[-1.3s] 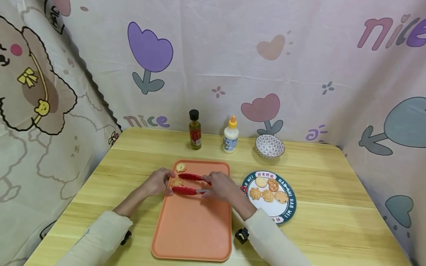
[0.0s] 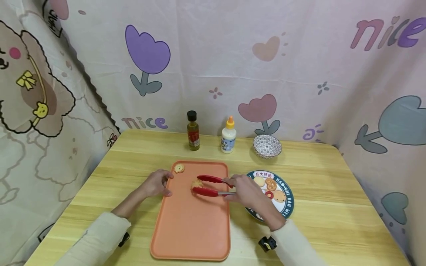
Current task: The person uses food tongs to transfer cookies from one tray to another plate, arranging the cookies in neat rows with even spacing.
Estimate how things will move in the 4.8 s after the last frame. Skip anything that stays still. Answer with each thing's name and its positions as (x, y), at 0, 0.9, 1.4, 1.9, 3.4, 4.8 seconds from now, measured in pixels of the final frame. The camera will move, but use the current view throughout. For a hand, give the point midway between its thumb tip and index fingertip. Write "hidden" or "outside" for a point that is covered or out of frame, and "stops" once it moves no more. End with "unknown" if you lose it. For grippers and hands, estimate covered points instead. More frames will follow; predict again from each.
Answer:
red-tipped metal tongs: (225, 188) (275, 197) (295, 206) (300, 216) (247, 183) (202, 173)
flower-shaped golden cookie: (196, 185) (239, 188) (256, 195) (260, 206) stops
right hand: (218, 192) (268, 200) (289, 210) (292, 222) (240, 185) (194, 178)

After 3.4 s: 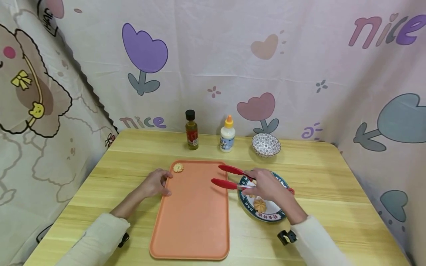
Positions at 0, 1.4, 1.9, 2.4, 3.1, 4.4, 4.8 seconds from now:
red-tipped metal tongs: (246, 182) (201, 172) (202, 172) (212, 174) (244, 182) (313, 214) (313, 217)
round pale smiley cookie: (178, 168) (178, 168) (178, 168) (187, 170) (214, 176) (273, 202) (273, 206)
right hand: (239, 184) (193, 178) (194, 178) (203, 177) (237, 186) (306, 218) (306, 221)

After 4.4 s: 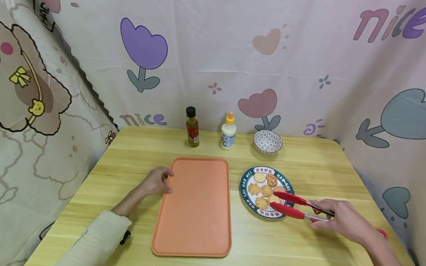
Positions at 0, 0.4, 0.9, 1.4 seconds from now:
red-tipped metal tongs: (315, 212) (316, 215) (315, 198) (314, 188)
right hand: (308, 216) (308, 219) (310, 203) (307, 189)

